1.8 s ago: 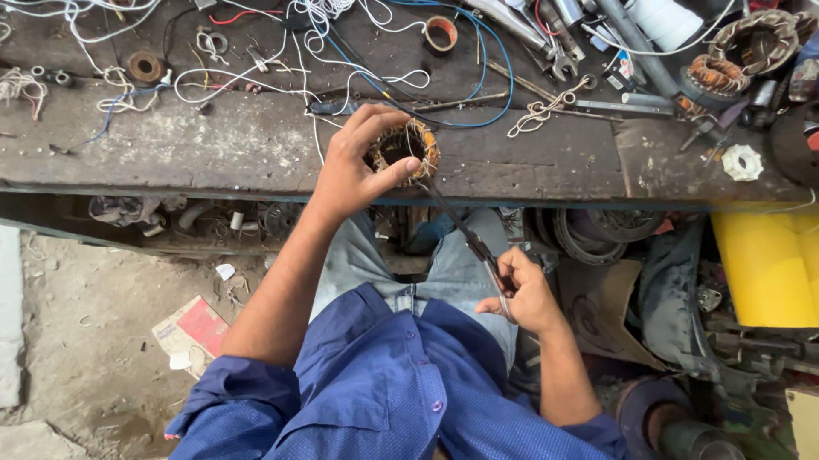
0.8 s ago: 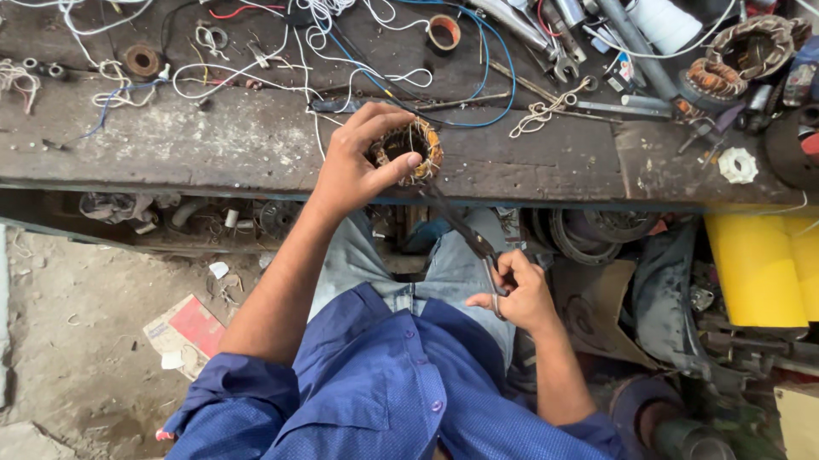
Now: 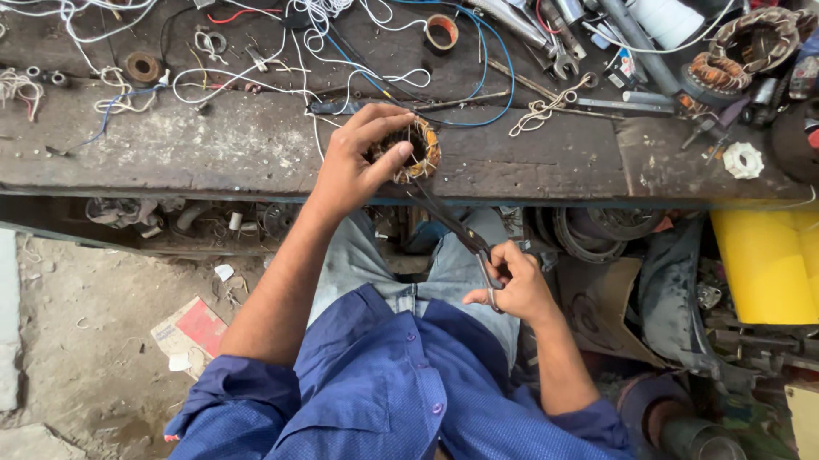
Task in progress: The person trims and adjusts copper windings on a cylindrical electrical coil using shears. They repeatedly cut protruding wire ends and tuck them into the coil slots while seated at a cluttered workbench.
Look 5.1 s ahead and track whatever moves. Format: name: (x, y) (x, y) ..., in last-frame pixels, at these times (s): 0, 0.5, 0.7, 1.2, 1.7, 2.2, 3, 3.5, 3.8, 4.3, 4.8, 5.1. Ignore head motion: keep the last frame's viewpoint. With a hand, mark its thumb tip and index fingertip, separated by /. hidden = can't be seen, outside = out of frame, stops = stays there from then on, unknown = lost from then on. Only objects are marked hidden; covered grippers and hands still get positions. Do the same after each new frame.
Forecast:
copper-wound cylindrical stator coil: (404, 151) (404, 149) (403, 144) (400, 138) (395, 132) (394, 132) (396, 136) (395, 147) (410, 180) (430, 122) (423, 106) (422, 116)
large metal shears: (468, 238) (461, 258) (479, 232) (533, 124) stops
left hand: (407, 148)/(409, 119) (392, 125)/(404, 110) (398, 132)/(386, 100) (373, 121)/(346, 96) (388, 143)/(348, 114) (390, 144)/(353, 119) (387, 146)/(353, 116) (378, 142)/(355, 114) (400, 152)/(388, 137) (435, 104)/(418, 56) (441, 87)/(445, 60) (428, 97)/(427, 84)
right hand: (464, 302)/(499, 266) (459, 328)/(486, 282) (465, 288)/(500, 260) (546, 165)/(559, 148) (414, 181)/(421, 174) (424, 170)/(425, 165) (419, 183)/(425, 182) (445, 179)/(446, 173) (458, 178)/(458, 169) (437, 168)/(470, 130) (464, 21)/(459, 42) (454, 60)/(469, 67)

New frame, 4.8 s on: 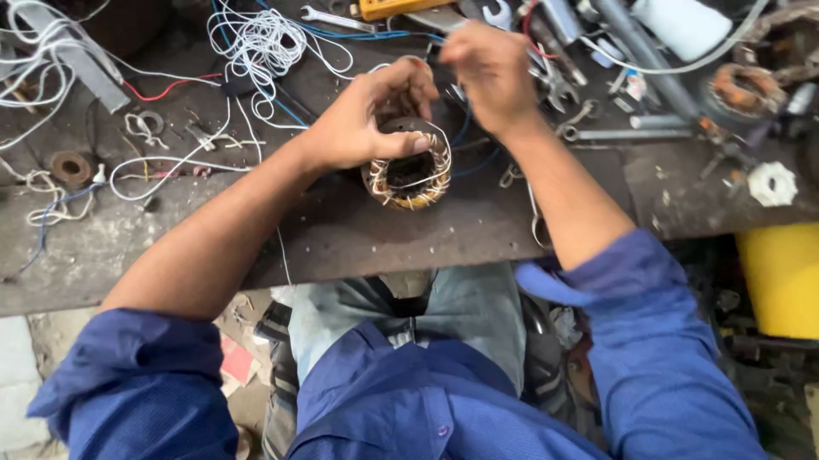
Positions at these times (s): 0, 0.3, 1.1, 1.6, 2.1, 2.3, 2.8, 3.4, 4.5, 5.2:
copper-wound cylindrical stator coil: (407, 164) (407, 171) (423, 174) (424, 162) (421, 162) (406, 175) (411, 175) (448, 182) (441, 156) (433, 141)
left hand: (430, 142)/(433, 98) (414, 146)/(410, 124) (380, 187)/(382, 172) (382, 169)/(376, 146) (385, 137)/(373, 132) (384, 144)/(379, 135) (363, 176)/(367, 163) (411, 185)/(411, 169) (394, 163)/(387, 144) (400, 128)/(397, 114)
right hand: (457, 51)/(449, 60) (445, 107)/(464, 102) (427, 150)/(430, 129) (432, 137)/(438, 131) (435, 143)/(437, 133) (437, 137)/(440, 124) (442, 144)/(446, 112) (438, 164)/(426, 140) (464, 93)/(458, 91) (457, 98)/(455, 88)

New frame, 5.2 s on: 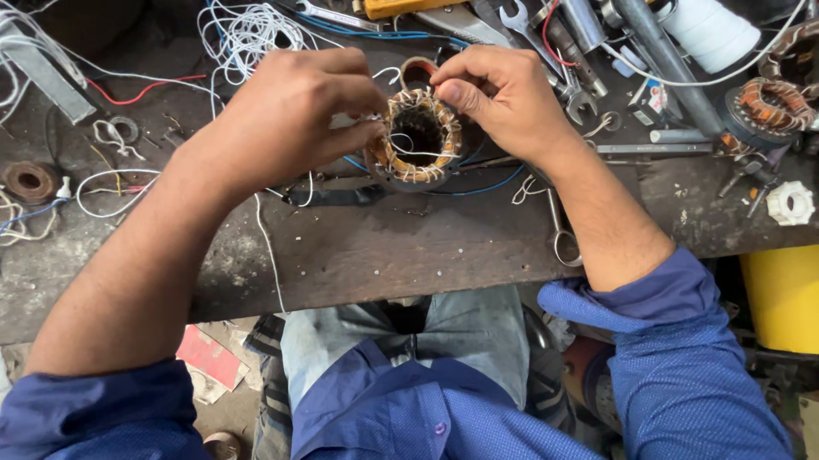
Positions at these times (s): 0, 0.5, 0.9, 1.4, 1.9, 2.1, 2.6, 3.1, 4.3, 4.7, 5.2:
copper-wound cylindrical stator coil: (416, 141) (417, 138) (420, 140) (419, 142) (408, 149) (407, 150) (404, 149) (410, 176) stops
left hand: (379, 129)/(375, 113) (372, 134)/(360, 120) (372, 159)/(362, 134) (362, 144)/(351, 132) (360, 135)/(364, 125) (357, 136)/(396, 108) (378, 126)/(370, 115) (373, 156)/(371, 142) (363, 177)/(364, 168) (362, 182)/(367, 169) (353, 185)/(355, 173)
right hand: (441, 93)/(436, 80) (428, 108)/(436, 85) (430, 108)/(441, 88) (432, 130)/(414, 83) (436, 121)/(422, 89) (426, 125)/(422, 88) (420, 153)/(416, 95) (432, 162)/(409, 121) (421, 140)/(420, 109) (424, 142)/(422, 110) (420, 155)/(412, 124)

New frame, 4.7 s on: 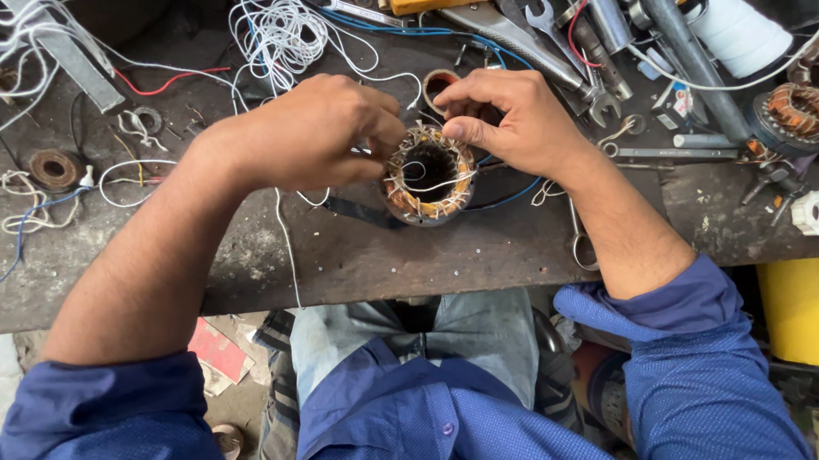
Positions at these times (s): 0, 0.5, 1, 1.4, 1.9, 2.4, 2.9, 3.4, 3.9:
left hand: (379, 173)/(384, 161) (369, 176)/(372, 165) (384, 174)/(395, 163) (385, 176)/(385, 163) (376, 201)/(374, 186) (376, 195)/(373, 184) (369, 177)/(371, 155) (377, 184)/(388, 163) (373, 168)/(379, 159)
right hand: (442, 136)/(441, 103) (437, 149)/(430, 117) (441, 149)/(432, 117) (444, 147)/(433, 117) (453, 138)/(450, 119) (457, 170)/(467, 176) (506, 114)/outside (462, 96)/(459, 40) (453, 107)/(448, 76)

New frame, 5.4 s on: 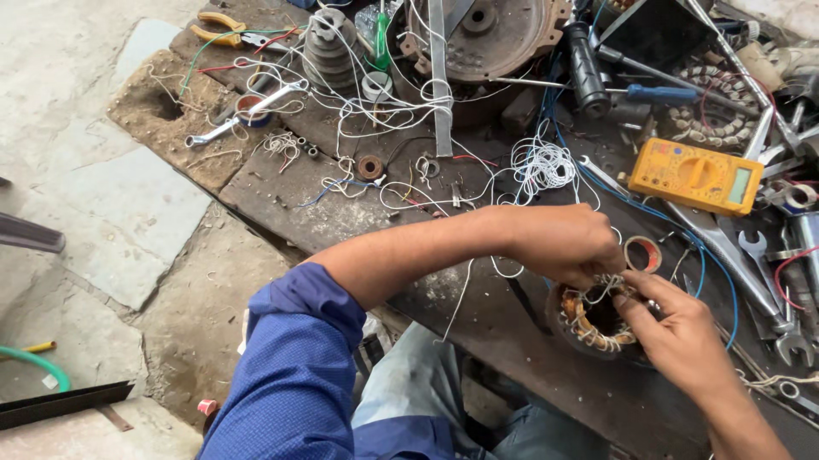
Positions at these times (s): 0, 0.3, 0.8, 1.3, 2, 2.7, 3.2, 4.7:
copper-wound cylindrical stator coil: (596, 313) (596, 329) (600, 331) (617, 331) (623, 339) (605, 354) (599, 371) (607, 392)
left hand: (583, 286)/(588, 273) (570, 304)/(569, 289) (578, 305)/(576, 294) (574, 300)/(580, 293) (575, 313)/(580, 308) (586, 292)/(580, 272) (570, 372)/(594, 313) (585, 396)/(614, 346)
right hand: (622, 299)/(622, 275) (615, 317)/(609, 295) (630, 303)/(632, 276) (714, 283)/(711, 289) (710, 274)/(709, 284) (628, 343)/(669, 326) (553, 367)/(635, 378) (591, 429)/(621, 419)

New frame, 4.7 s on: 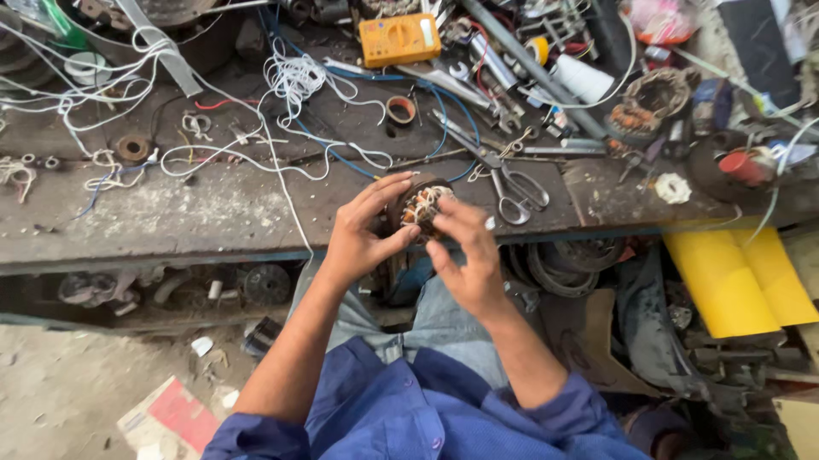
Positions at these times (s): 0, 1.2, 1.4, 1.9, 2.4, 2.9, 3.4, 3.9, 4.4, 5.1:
copper-wound cylindrical stator coil: (421, 210) (422, 208) (421, 208) (406, 192) (394, 190) (390, 189) (386, 194) (385, 191) (384, 192) (388, 198)
left hand: (416, 227)/(408, 180) (414, 227)/(405, 179) (417, 232)/(408, 181) (399, 206)/(372, 178) (359, 198)/(362, 184) (360, 194)/(353, 188) (354, 209)/(347, 206) (365, 218)/(361, 214) (363, 219)/(357, 213) (370, 222)/(361, 219)
right hand: (430, 241)/(439, 220) (449, 239)/(453, 229) (425, 230)/(431, 210) (434, 201)/(443, 189) (436, 194)/(438, 192) (433, 194)/(434, 199) (430, 193)/(431, 197) (424, 195)/(429, 199) (423, 196)/(428, 199) (398, 228)/(413, 174)

